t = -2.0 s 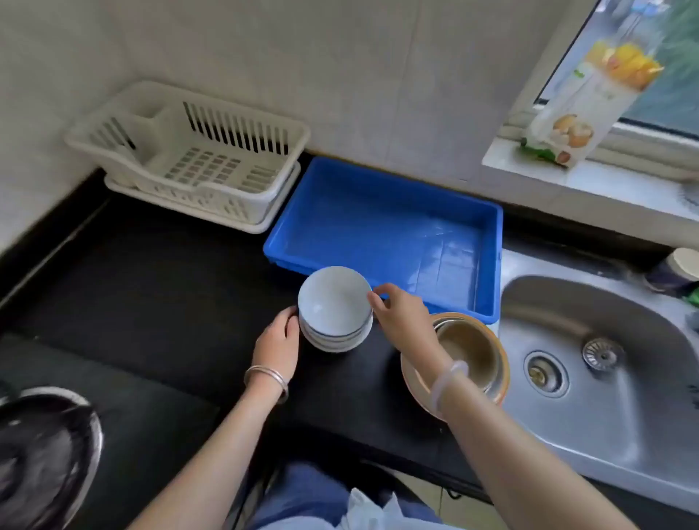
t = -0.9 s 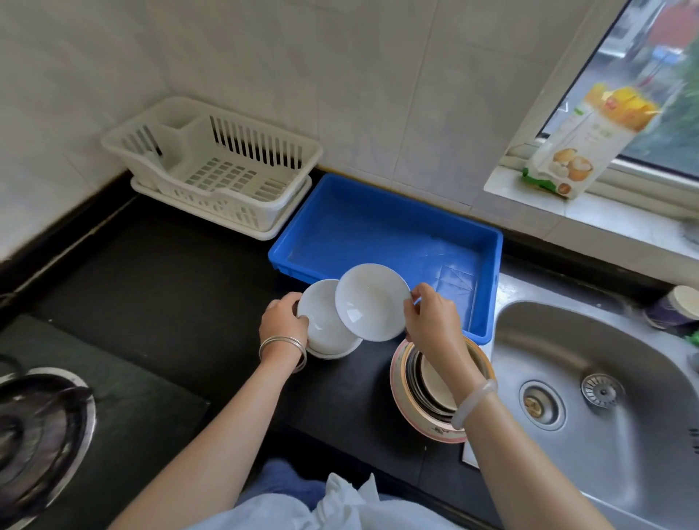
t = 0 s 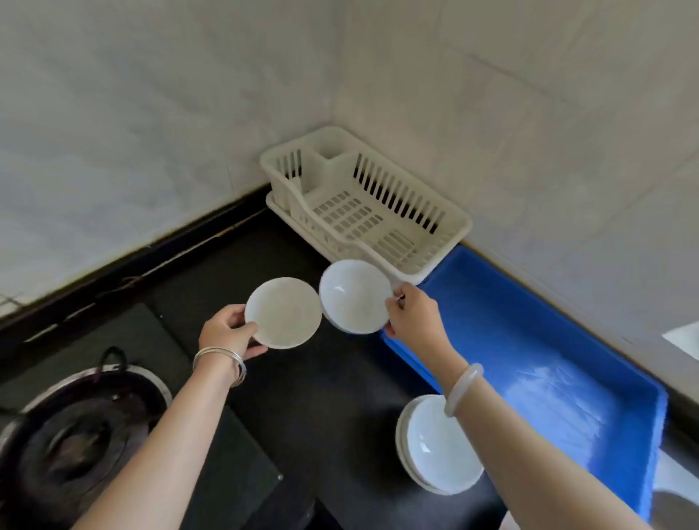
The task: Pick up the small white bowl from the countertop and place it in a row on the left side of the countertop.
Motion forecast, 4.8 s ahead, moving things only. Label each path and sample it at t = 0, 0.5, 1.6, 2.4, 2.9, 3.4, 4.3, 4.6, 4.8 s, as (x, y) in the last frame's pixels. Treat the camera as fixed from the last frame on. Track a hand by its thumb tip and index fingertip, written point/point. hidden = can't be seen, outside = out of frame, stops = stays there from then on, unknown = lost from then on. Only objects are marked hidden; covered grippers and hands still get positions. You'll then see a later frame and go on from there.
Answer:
small white bowl: (356, 296) (283, 255) (265, 241) (248, 223) stops
small white bowl: (283, 313) (222, 277) (209, 263) (199, 252) stops
small white bowl: (442, 444) (442, 444) (442, 444) (442, 444) (442, 444) (442, 444) (461, 423) (470, 426) (470, 420)
left hand: (255, 325)/(255, 308) (203, 295)/(196, 282) (205, 282)/(203, 282) (196, 271)/(191, 274) (246, 297)/(242, 289) (394, 409)/(392, 394) (412, 430)/(405, 417) (409, 426)/(408, 417) (410, 422)/(410, 414)
right hand: (395, 298)/(389, 301) (310, 258)/(308, 260) (281, 252)/(287, 243) (263, 228)/(268, 226) (302, 251)/(295, 252) (456, 413)/(455, 394) (517, 446)/(516, 441) (526, 448)/(525, 439) (528, 445)/(522, 425)

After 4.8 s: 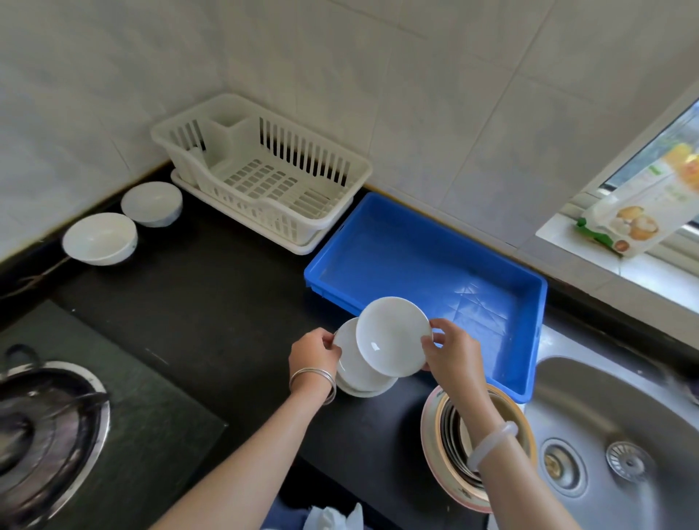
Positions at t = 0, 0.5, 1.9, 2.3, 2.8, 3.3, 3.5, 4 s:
small white bowl: (393, 337) (359, 285) (221, 251) (220, 251) (205, 235) (196, 230) stops
small white bowl: (355, 356) (300, 301) (147, 274) (147, 275) (146, 268) stops
left hand: (334, 344)/(334, 339) (273, 306)/(273, 296) (127, 297)/(120, 293) (136, 299)/(132, 301) (137, 292)/(132, 294) (135, 293)/(131, 294) (140, 293)/(130, 292) (220, 308)/(224, 299)
right hand: (428, 334)/(424, 322) (390, 284)/(385, 270) (235, 248)/(239, 240) (231, 256)/(245, 246) (218, 241)/(227, 232) (214, 235)/(224, 228) (216, 233)/(225, 228) (298, 275)/(292, 279)

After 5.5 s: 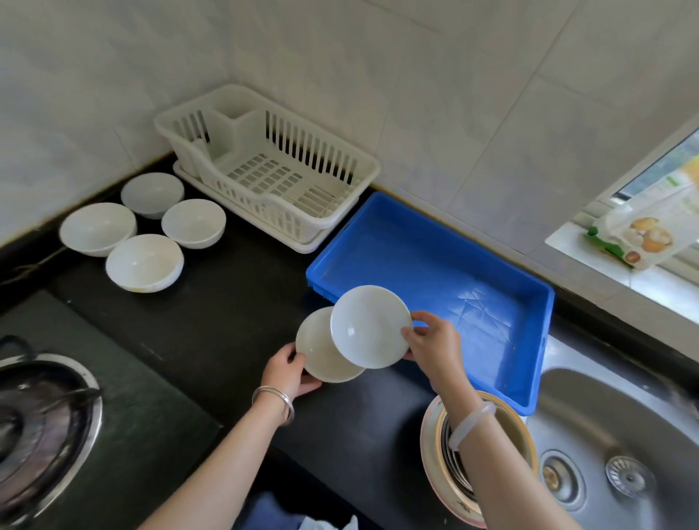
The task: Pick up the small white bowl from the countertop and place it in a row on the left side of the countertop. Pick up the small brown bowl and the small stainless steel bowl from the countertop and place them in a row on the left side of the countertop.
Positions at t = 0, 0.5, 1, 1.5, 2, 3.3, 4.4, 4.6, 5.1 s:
small white bowl: (371, 327) (282, 275) (254, 257) (250, 256) (246, 254) stops
wider white bowl: (325, 346) (208, 307) (190, 299) stops
small brown bowl: hidden hidden hidden hidden hidden (498, 451) (559, 433) (523, 399) (355, 318)
small brown bowl: hidden hidden hidden hidden hidden hidden (476, 414) (440, 388) (297, 357)
left hand: (304, 353)/(303, 340) (183, 330)/(178, 320) (166, 323)/(160, 315) (166, 324)/(163, 315) (167, 326)/(169, 322) (470, 428)/(473, 408) (454, 391)/(453, 397) (416, 371)/(415, 376) (263, 363)/(262, 369)
right hand: (407, 330)/(404, 317) (306, 273)/(306, 264) (274, 261)/(276, 253) (268, 260)/(273, 252) (270, 258)/(273, 256) (525, 441)/(529, 446) (585, 438)/(586, 434) (545, 400)/(551, 400) (386, 323)/(381, 320)

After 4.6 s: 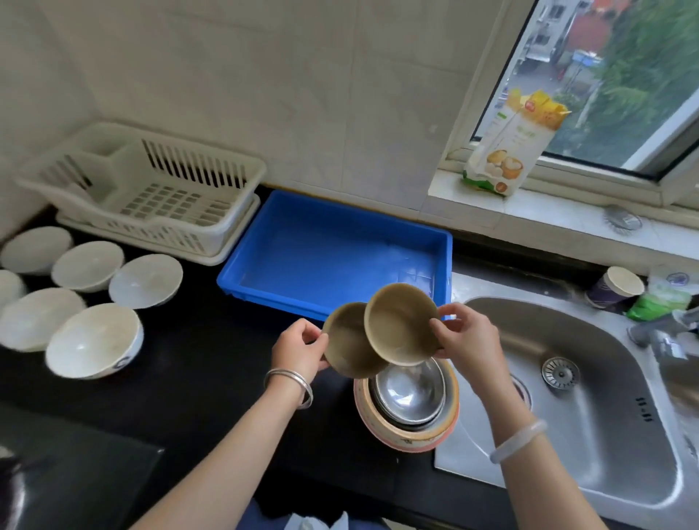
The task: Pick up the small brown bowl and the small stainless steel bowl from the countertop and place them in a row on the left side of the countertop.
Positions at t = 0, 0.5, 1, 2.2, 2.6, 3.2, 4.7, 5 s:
small brown bowl: (403, 323) (258, 305) (195, 309) stops
small brown bowl: (351, 342) (218, 359) (172, 370) (170, 370) (159, 369) stops
small stainless steel bowl: (410, 390) (410, 390) (410, 390) (410, 390) (410, 390) (410, 390) (440, 358) (389, 315)
small stainless steel bowl: hidden hidden hidden hidden hidden hidden (396, 372) (345, 337)
left hand: (324, 334)/(323, 338) (181, 375)/(179, 380) (138, 392)/(135, 392) (128, 392)/(126, 382) (138, 374)/(136, 359) (373, 370)/(372, 359) (379, 357)/(379, 352) (316, 336)/(315, 327)
right hand: (432, 321)/(432, 318) (293, 302)/(287, 300) (226, 306)/(224, 301) (221, 309)/(232, 303) (248, 300)/(244, 303) (438, 378)/(446, 378) (472, 373)/(469, 363) (420, 323)/(418, 312)

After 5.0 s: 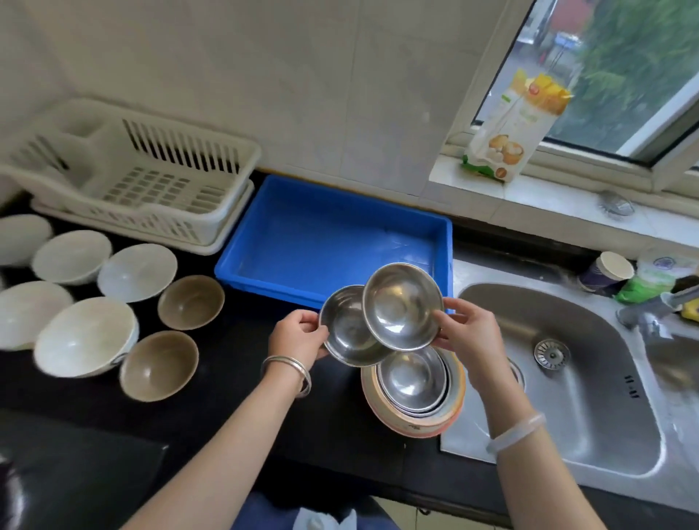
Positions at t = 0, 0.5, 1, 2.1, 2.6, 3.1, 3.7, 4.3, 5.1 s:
small stainless steel bowl: (403, 306) (288, 317) (257, 321) (251, 321) stops
small stainless steel bowl: (352, 327) (251, 376) (235, 386) (229, 390) (223, 390) stops
small stainless steel bowl: (412, 378) (412, 378) (412, 378) (412, 378) (412, 378) (412, 378) (427, 372) (439, 365) (469, 357)
wider stainless steel bowl: hidden hidden hidden hidden hidden hidden hidden (402, 390) (416, 365)
left hand: (325, 327)/(324, 318) (215, 393)/(210, 377) (198, 407)/(195, 393) (180, 400)/(181, 384) (278, 347)/(280, 334) (389, 359)/(387, 337) (384, 363)/(386, 340) (385, 362)/(387, 340) (394, 334)/(395, 335)
right hand: (431, 312)/(430, 302) (320, 317)/(314, 312) (286, 325)/(285, 321) (284, 321)/(285, 320) (384, 324)/(381, 319) (432, 374)/(449, 359) (457, 372)/(460, 368) (473, 370)/(469, 376) (494, 365)/(492, 356)

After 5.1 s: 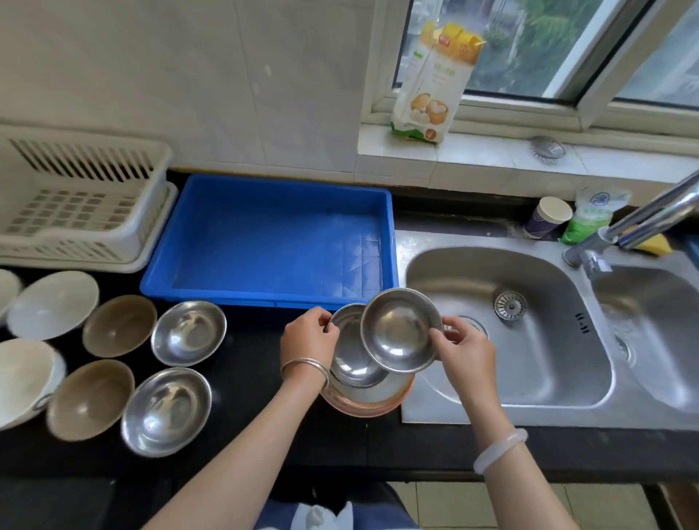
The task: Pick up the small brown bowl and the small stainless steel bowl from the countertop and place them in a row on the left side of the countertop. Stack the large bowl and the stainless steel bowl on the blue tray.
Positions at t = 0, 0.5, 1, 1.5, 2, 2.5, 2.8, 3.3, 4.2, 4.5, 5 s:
small stainless steel bowl: (401, 330) (317, 302) (260, 335) stops
wider stainless steel bowl: (354, 348) (293, 360) (257, 420) (253, 422) (247, 422) (242, 420) stops
large orange-rimmed bowl: (369, 377) (369, 377) (369, 377) (369, 377) (369, 377) (369, 377) (369, 377) (356, 365) (394, 361) (452, 392) (459, 415)
left hand: (331, 320)/(333, 320) (250, 363)/(248, 354) (218, 431)/(217, 421) (214, 435)/(214, 434) (213, 436)/(211, 436) (199, 412)/(205, 402) (286, 368)/(286, 355) (316, 368)/(316, 360) (341, 336)/(350, 333) (401, 360)/(410, 359) (413, 387)/(421, 388)
right hand: (433, 331)/(430, 323) (347, 290)/(346, 295) (297, 321)/(294, 324) (297, 322)/(293, 327) (292, 324)/(286, 330) (313, 307)/(309, 301) (395, 323)/(397, 320) (405, 356)/(395, 368) (454, 365)/(433, 377) (519, 400)/(505, 428) (518, 431)/(502, 450)

